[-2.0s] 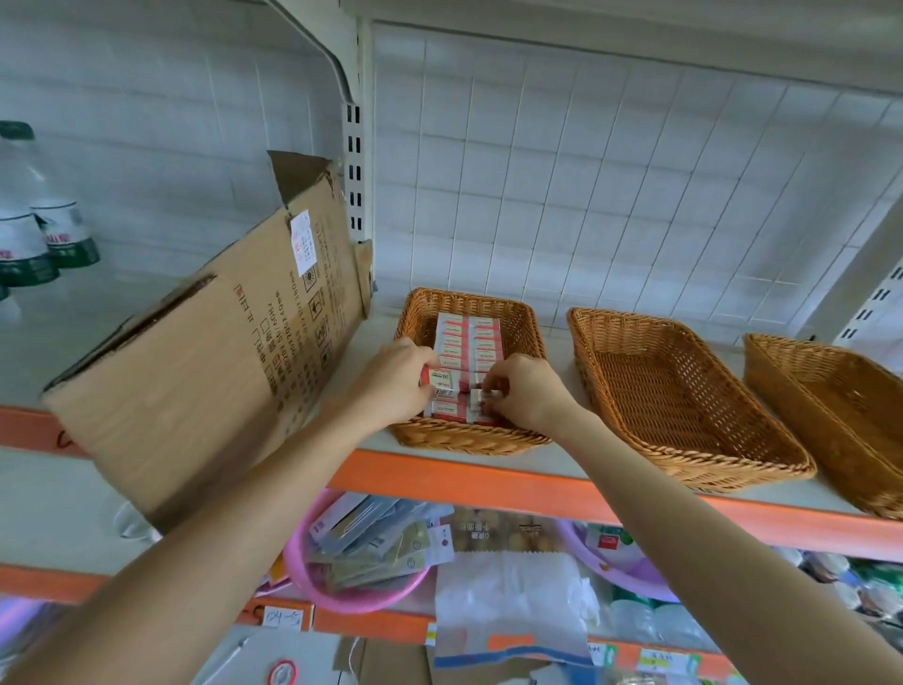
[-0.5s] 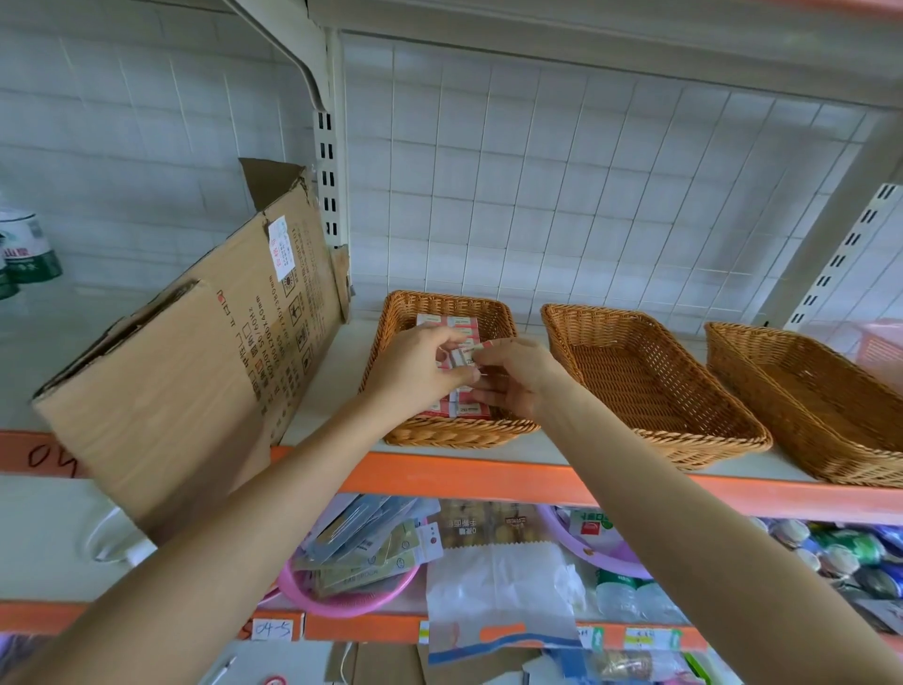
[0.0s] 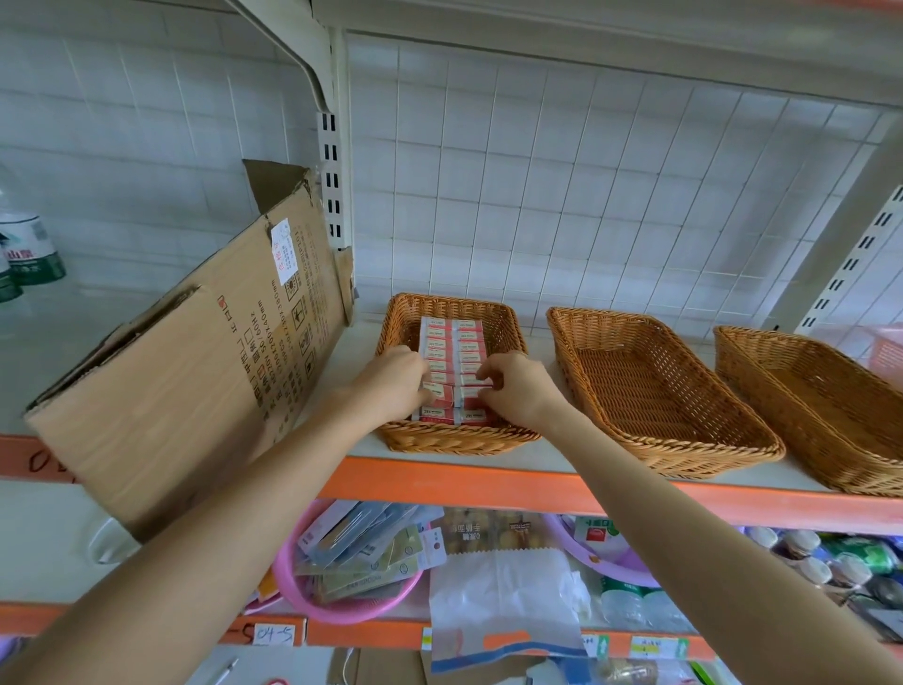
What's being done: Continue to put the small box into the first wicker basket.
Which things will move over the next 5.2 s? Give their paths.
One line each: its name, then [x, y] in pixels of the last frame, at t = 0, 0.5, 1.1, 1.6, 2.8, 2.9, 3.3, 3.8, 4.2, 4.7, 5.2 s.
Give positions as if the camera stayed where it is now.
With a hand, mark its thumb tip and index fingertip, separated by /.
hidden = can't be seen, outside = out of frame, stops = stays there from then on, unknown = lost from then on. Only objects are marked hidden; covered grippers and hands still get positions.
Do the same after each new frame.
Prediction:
small red and white eraser box: [437, 394] [439, 393] [436, 394] [437, 394] [469, 399] [469, 399] hidden hidden hidden hidden hidden
small red and white eraser box: [473, 395] [469, 395] [468, 395] [468, 395] [507, 405] [507, 405] hidden hidden hidden hidden hidden
left hand: [432, 390]/[420, 384] [426, 392]/[425, 383] [427, 393]/[419, 394] [427, 392]/[418, 395] [860, 474]/[813, 434] outside/[899, 461] outside outside outside outside outside
right hand: [481, 385]/[478, 369] [470, 393]/[480, 383] [471, 388]/[481, 385] [474, 390]/[481, 385] outside outside outside outside outside outside outside

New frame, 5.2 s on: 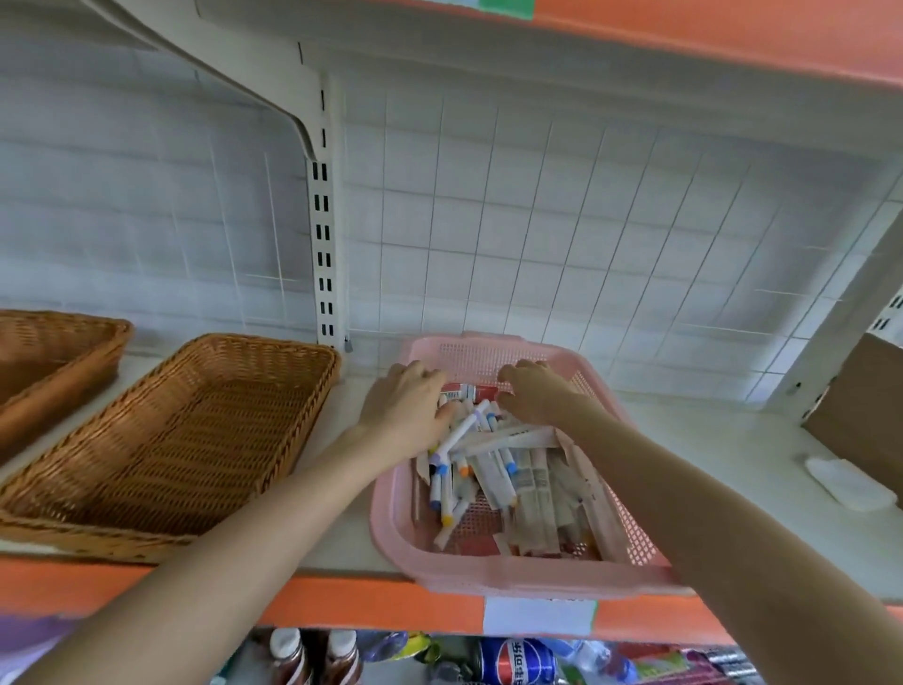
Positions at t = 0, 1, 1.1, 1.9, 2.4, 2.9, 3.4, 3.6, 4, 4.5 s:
small red and white eraser box: [487, 394] [504, 359] [509, 358] [574, 404] [581, 419] [579, 426] [577, 424] [585, 414] [562, 399] [500, 414]
small red and white eraser box: hidden hidden hidden [449, 388] [467, 374] [483, 360] [500, 347] [521, 353] [521, 370] [415, 390]
left hand: [454, 393]/[445, 378] [455, 390]/[445, 379] [464, 376]/[459, 366] [482, 340]/[489, 340] [460, 394]/[462, 389] [465, 392]/[460, 395] [487, 322]/[498, 331] [503, 344]/[527, 327] [511, 377]/[522, 375] [401, 361]/[417, 415]
right hand: [496, 392]/[500, 383] [509, 352]/[509, 362] [511, 345]/[511, 354] [560, 410]/[562, 396] [570, 425]/[572, 422] [568, 431]/[569, 427] [566, 429]/[568, 429] [566, 418]/[571, 415] [561, 405]/[555, 398] [462, 412]/[454, 379]

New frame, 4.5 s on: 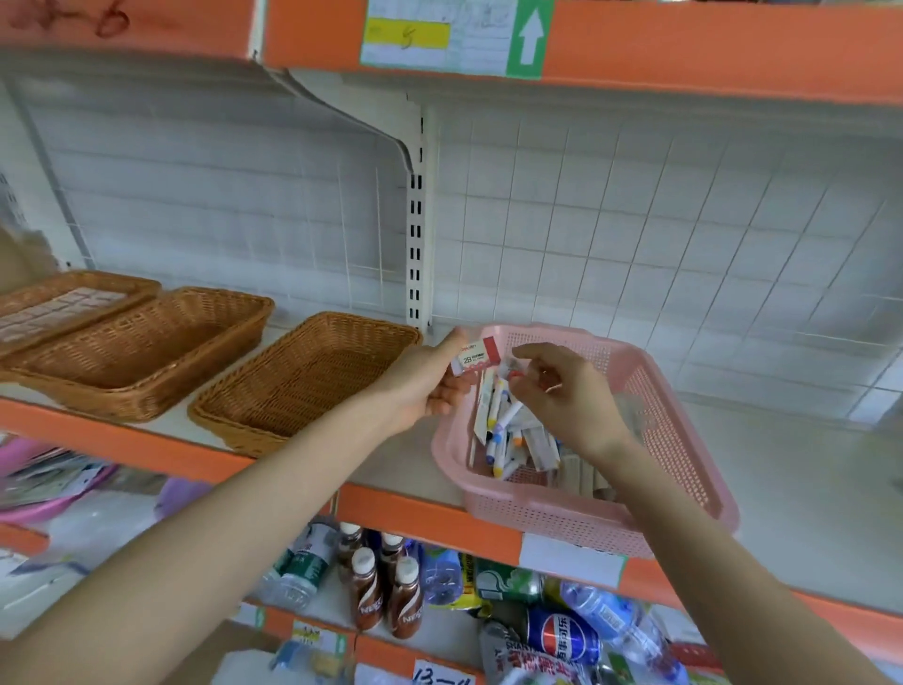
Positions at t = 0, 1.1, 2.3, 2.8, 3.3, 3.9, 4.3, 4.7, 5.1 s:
small red and white eraser box: [543, 379] outside outside outside outside outside outside outside outside
small red and white eraser box: [476, 354] outside outside outside outside outside outside outside outside
left hand: [465, 329]/[475, 373] outside outside outside outside outside outside outside outside
right hand: [511, 372]/[507, 347] outside outside outside/[2, 310] outside/[12, 303] outside/[0, 320] outside outside outside/[16, 313]

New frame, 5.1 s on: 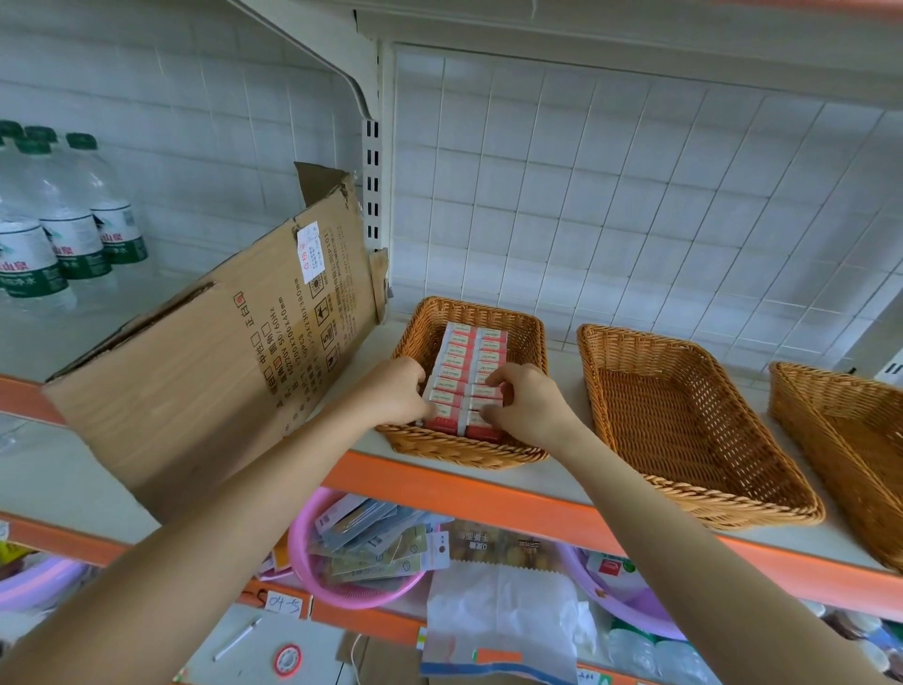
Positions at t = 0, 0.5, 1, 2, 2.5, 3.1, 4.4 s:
left hand: [438, 408]/[431, 406] [427, 387]/[425, 380] [430, 393]/[445, 396] [886, 531]/[839, 483] outside outside outside
right hand: [482, 405]/[488, 375] [484, 407]/[473, 396] [483, 409]/[474, 399] outside outside outside outside

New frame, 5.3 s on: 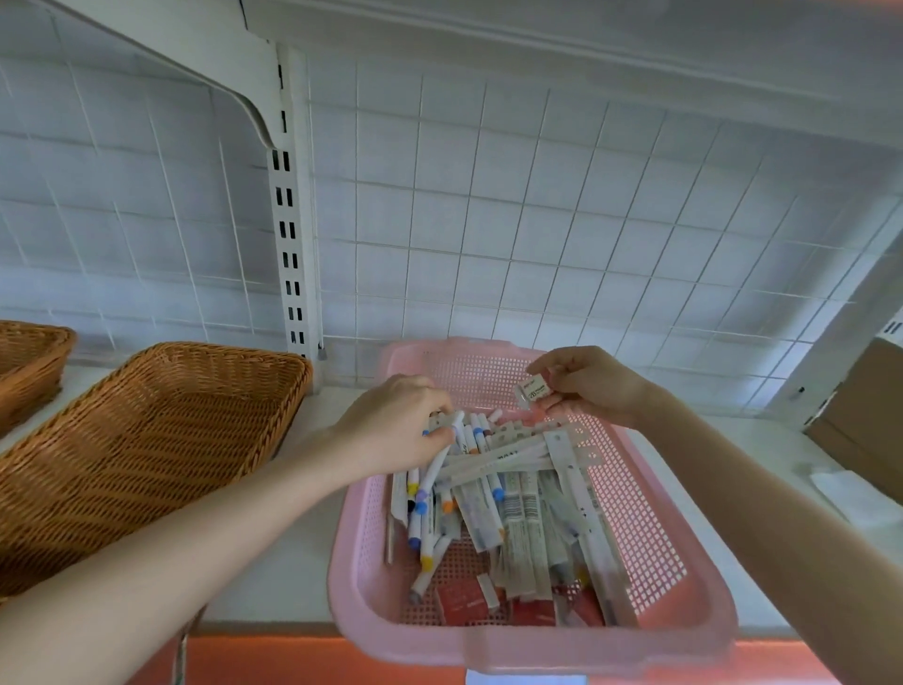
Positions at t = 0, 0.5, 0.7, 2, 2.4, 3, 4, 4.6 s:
small red and white eraser box: [535, 390] [546, 471] [544, 486] [558, 445] [297, 490] outside outside outside
small red and white eraser box: [467, 599] [467, 599] [469, 602] [468, 418] [155, 462] hidden outside outside
left hand: [459, 423]/[460, 402] [509, 556]/[499, 553] [489, 605]/[457, 571] [452, 430]/[463, 390] [143, 490]/[125, 441] unknown
right hand: [550, 389]/[526, 380] [551, 481]/[545, 460] [547, 492]/[542, 471] [550, 463]/[556, 429] [319, 500]/[286, 474] outside outside outside

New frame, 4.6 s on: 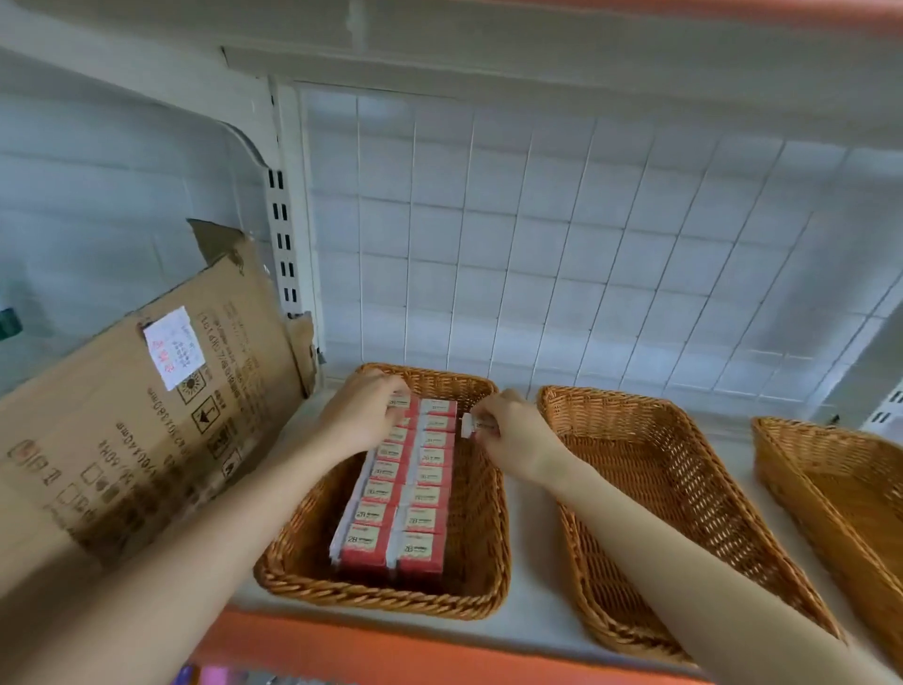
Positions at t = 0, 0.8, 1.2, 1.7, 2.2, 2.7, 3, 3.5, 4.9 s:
small red and white eraser box: [477, 425] [465, 410] [436, 397] [438, 401] [437, 401] [435, 402] [439, 401] [438, 400] hidden
left hand: [408, 400]/[413, 387] [409, 393]/[414, 378] [403, 391]/[417, 377] [401, 392]/[416, 375] [400, 393]/[417, 376] [400, 394]/[416, 375] [412, 396]/[416, 367] [424, 395]/[420, 362] outside
right hand: [481, 427]/[471, 411] [462, 410]/[457, 389] [440, 392]/[436, 382] [435, 396]/[429, 384] [433, 399]/[428, 385] [433, 402]/[430, 383] [447, 403]/[443, 375] [508, 442]/[520, 414] outside

